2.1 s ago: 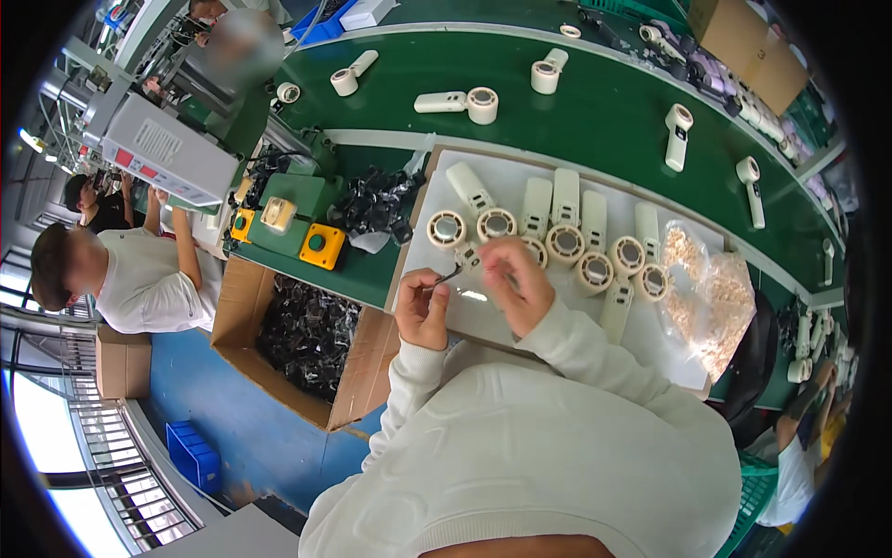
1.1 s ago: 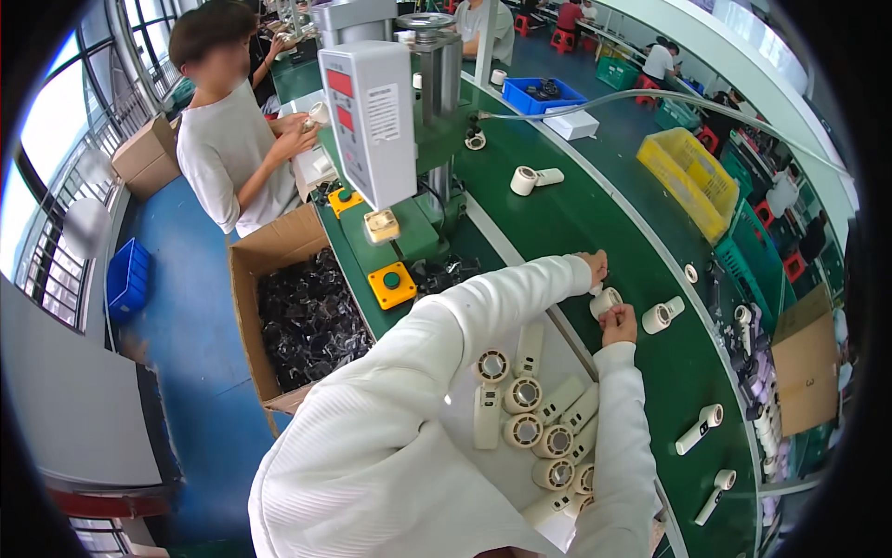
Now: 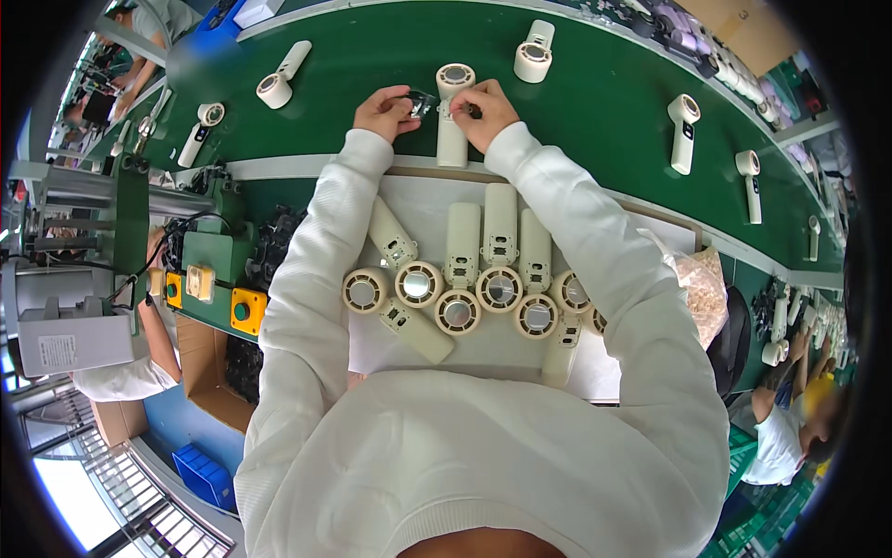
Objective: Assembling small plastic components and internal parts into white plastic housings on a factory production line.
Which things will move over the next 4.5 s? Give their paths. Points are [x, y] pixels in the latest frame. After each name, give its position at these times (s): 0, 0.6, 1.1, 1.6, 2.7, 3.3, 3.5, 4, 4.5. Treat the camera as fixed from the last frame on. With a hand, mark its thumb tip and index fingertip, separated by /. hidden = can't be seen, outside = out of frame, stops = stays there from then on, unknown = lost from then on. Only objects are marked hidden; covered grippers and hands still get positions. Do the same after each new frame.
white handheld fan: [453, 114] [454, 116] [466, 115] [469, 103] [563, 66] stops
white handheld fan: [535, 50] [535, 50] [535, 50] [535, 50] [535, 50] [610, 71] [624, 88] [472, 132] [502, 122]
small black display cover: [420, 103] [437, 94] [462, 108] [466, 95] [537, 53] hidden hidden hidden hidden
left hand: [410, 105]/[411, 96] [420, 97]/[423, 92] [448, 107]/[448, 99] [460, 104]/[454, 94] [528, 45]/[522, 42] [616, 101]/[604, 75] [607, 108]/[611, 82] [441, 118]/[466, 98] [312, 200]/[318, 172]
right hand: [459, 117]/[455, 111] [461, 106]/[464, 104] [470, 111]/[478, 122] [474, 104]/[474, 113] [575, 88]/[588, 66] [624, 276]/[632, 262] [635, 275]/[639, 267] [671, 229]/[670, 232] [526, 108]/[523, 117]

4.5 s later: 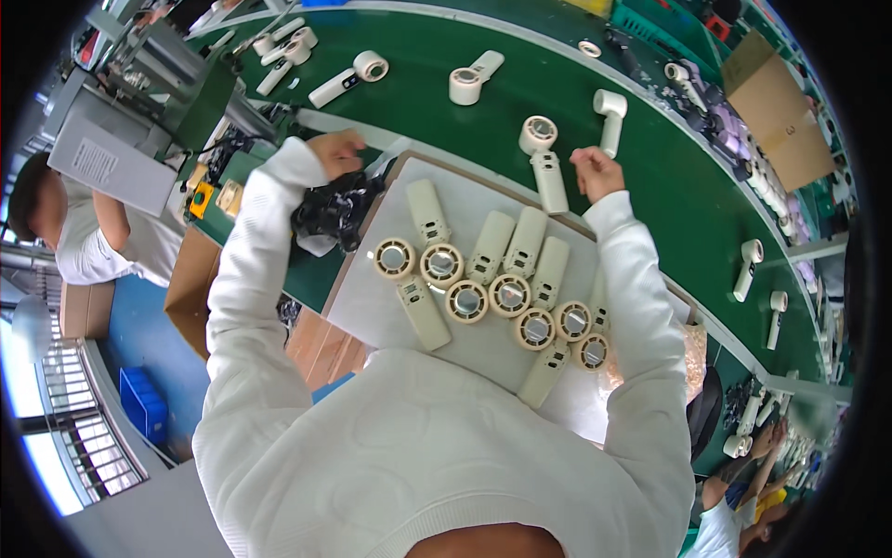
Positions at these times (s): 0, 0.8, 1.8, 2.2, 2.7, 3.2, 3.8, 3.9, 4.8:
white handheld fan: [545, 163] [545, 163] [557, 172] [557, 170] [575, 159] [589, 166] [595, 173] [594, 174] [623, 159]
small black display cover: hidden hidden [285, 117] [524, 135] [563, 132] [581, 137] [589, 167] [587, 166] [623, 157]
left hand: [367, 169]/[381, 147] [324, 183]/[336, 165] [271, 151]/[285, 129] [527, 152]/[544, 130] [570, 147]/[580, 134] [581, 145]/[584, 142] [584, 154]/[582, 151] [586, 161]/[580, 160] [618, 164]/[618, 148]
right hand: [576, 158]/[570, 164] [583, 171]/[578, 162] [566, 175]/[572, 167] [564, 179]/[571, 160] [581, 169]/[594, 152] [593, 154]/[597, 155] [605, 173]/[605, 175] [607, 176]/[606, 176] [629, 170]/[631, 155]

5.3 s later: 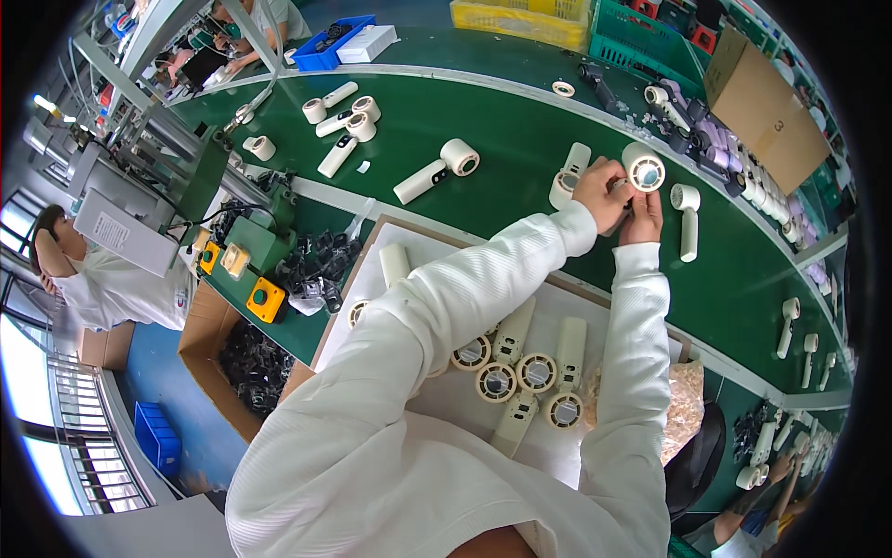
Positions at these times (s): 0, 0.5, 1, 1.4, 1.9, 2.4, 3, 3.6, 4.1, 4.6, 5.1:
white handheld fan: [630, 188] [628, 206] [746, 293] stops
white handheld fan: [570, 176] [591, 169] [543, 187] [548, 206] [573, 207] [573, 207] [590, 214] [590, 219] [589, 214] [607, 223] [616, 230]
small black display cover: [614, 197] [628, 202] [749, 292] stops
small black display cover: hidden hidden hidden hidden hidden hidden [473, 214] [588, 200] [575, 196] [605, 205] [619, 226]
left hand: [623, 188]/[619, 180] [595, 208]/[586, 177] [505, 190]/[529, 173] [527, 193]/[558, 188] [335, 252]/[346, 231] [329, 255]/[339, 241] [462, 219]/[486, 204] [583, 198]/[601, 190] [567, 200]/[580, 184] [595, 211]/[603, 199] [612, 225]/[615, 214]
right hand: [633, 185]/[631, 172] [655, 189]/[657, 174] [697, 262]/[688, 238] [609, 389]/[616, 380] [619, 387]/[618, 388] [620, 261]/[612, 255] [599, 221]/[596, 218] [596, 218]/[596, 216] [592, 220]/[590, 214] [612, 225]/[613, 216] [627, 228]/[625, 231]

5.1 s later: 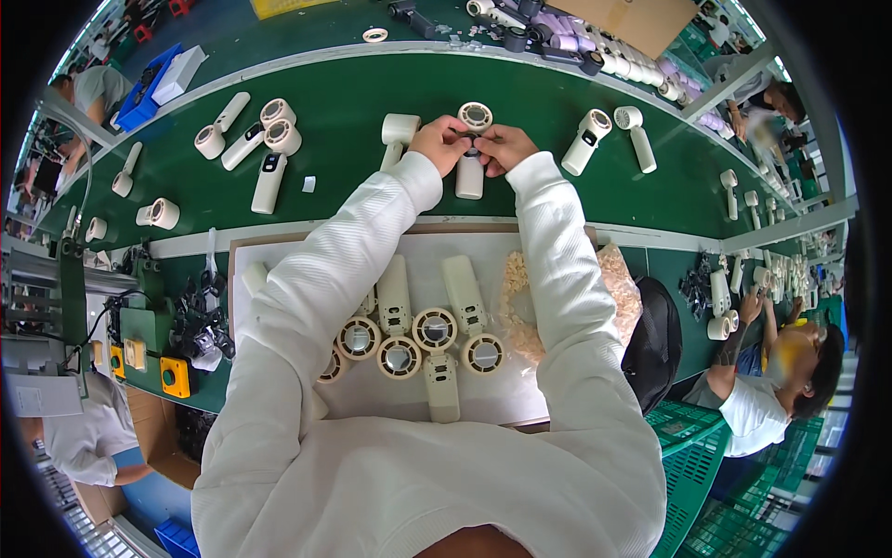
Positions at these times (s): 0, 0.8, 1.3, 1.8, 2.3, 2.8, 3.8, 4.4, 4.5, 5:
white handheld fan: [471, 149] [474, 126] [483, 92] [485, 78] [459, 89] [440, 90] [548, 131] [568, 154] stops
white handheld fan: [220, 126] [220, 126] [220, 126] [220, 126] [220, 126] [220, 126] [295, 104] [267, 90] [294, 113] [338, 151]
small black display cover: [471, 145] [472, 119] [484, 90] [492, 75] [470, 86] [457, 90] hidden [571, 150] stops
left hand: [464, 146]/[463, 135] [468, 128]/[463, 115] [469, 108]/[473, 81] [476, 98]/[477, 67] [452, 112]/[455, 73] [452, 99]/[445, 78] [300, 122]/[285, 105] [252, 113]/[238, 89] [273, 133]/[269, 105] [285, 154]/[305, 127]
right hand: [479, 143]/[479, 148] [481, 129]/[473, 120] [495, 108]/[493, 84] [497, 97]/[495, 69] [475, 103]/[473, 75] [476, 93]/[468, 66] [535, 128]/[537, 128] [551, 300]/[548, 297] [551, 297]/[553, 292] [529, 314]/[529, 304]

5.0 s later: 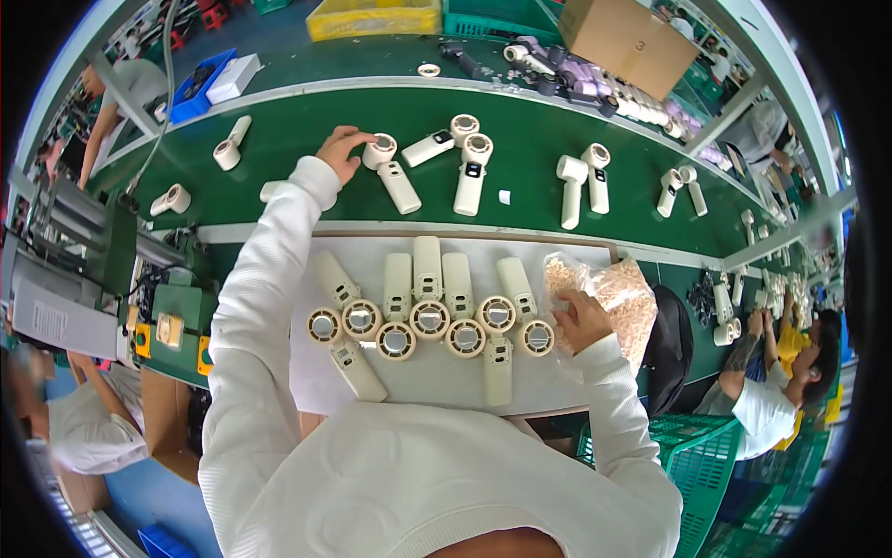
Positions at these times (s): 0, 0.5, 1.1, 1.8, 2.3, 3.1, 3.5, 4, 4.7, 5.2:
white handheld fan: [390, 172] [417, 176] [417, 176] [417, 176] [417, 176] [428, 178] [441, 178] [452, 178] [470, 181] [474, 165]
white handheld fan: [275, 191] [318, 188] [323, 160] stops
small black display cover: hidden hidden hidden [251, 270] [399, 196] [423, 162] [421, 162] [445, 156] [481, 176] [484, 159]
left hand: [350, 164]/[373, 142] [306, 200]/[313, 178] [271, 226]/[264, 206] [259, 269]/[256, 257] [388, 202]/[401, 186] [432, 166]/[430, 164] [419, 168]/[419, 163] [440, 160]/[441, 154] [473, 175]/[466, 169] [483, 165]/[477, 160]
right hand: [565, 314]/[564, 306] [564, 315]/[561, 307] [583, 296]/[580, 294] [456, 176]/[446, 177] [457, 176]/[453, 170] [458, 179]/[452, 166] [462, 173]/[462, 170] [462, 170]/[468, 172] [492, 170]/[496, 175] [492, 170]/[489, 165]

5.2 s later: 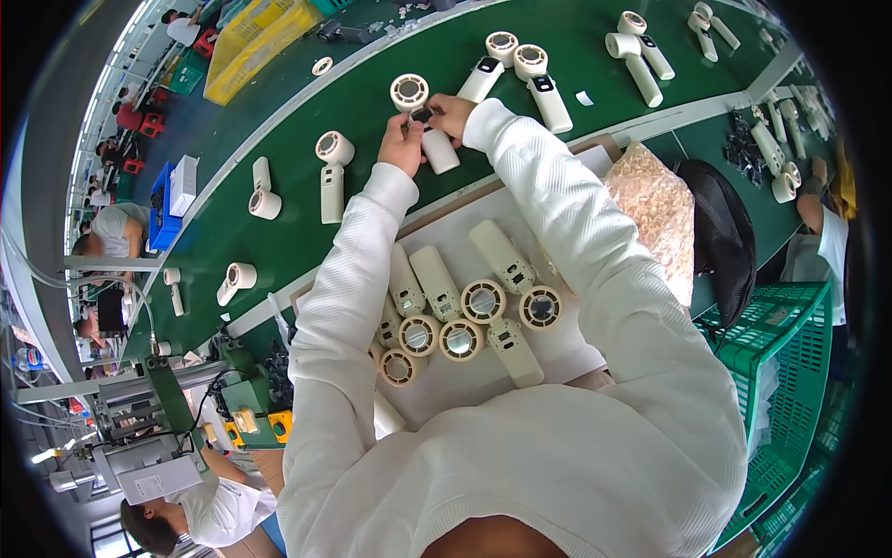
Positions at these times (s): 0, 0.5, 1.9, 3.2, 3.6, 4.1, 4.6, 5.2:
white handheld fan: [424, 123] [398, 101] [395, 63] [443, 117] stops
white handheld fan: [332, 174] [332, 174] [332, 174] [332, 174] [400, 132] [449, 107] [449, 107] [468, 102]
white handheld fan: [263, 190] [263, 190] [263, 190] [352, 155] [374, 139] stops
small black display cover: [421, 117] [395, 99] hidden [441, 116] stops
left hand: [420, 127]/[415, 122] [397, 119]/[384, 97] [401, 77]/[383, 70] [323, 166]/[328, 150] [446, 148]/[441, 120] [305, 257]/[307, 251] [297, 342]/[289, 326] [292, 232]/[284, 228]
right hand: [431, 127]/[428, 121] [415, 106]/[402, 90] [403, 67]/[393, 42] [588, 243]/[581, 230] [584, 245]/[575, 233] [560, 167]/[552, 156] [477, 117]/[474, 111] [473, 101]/[472, 98]

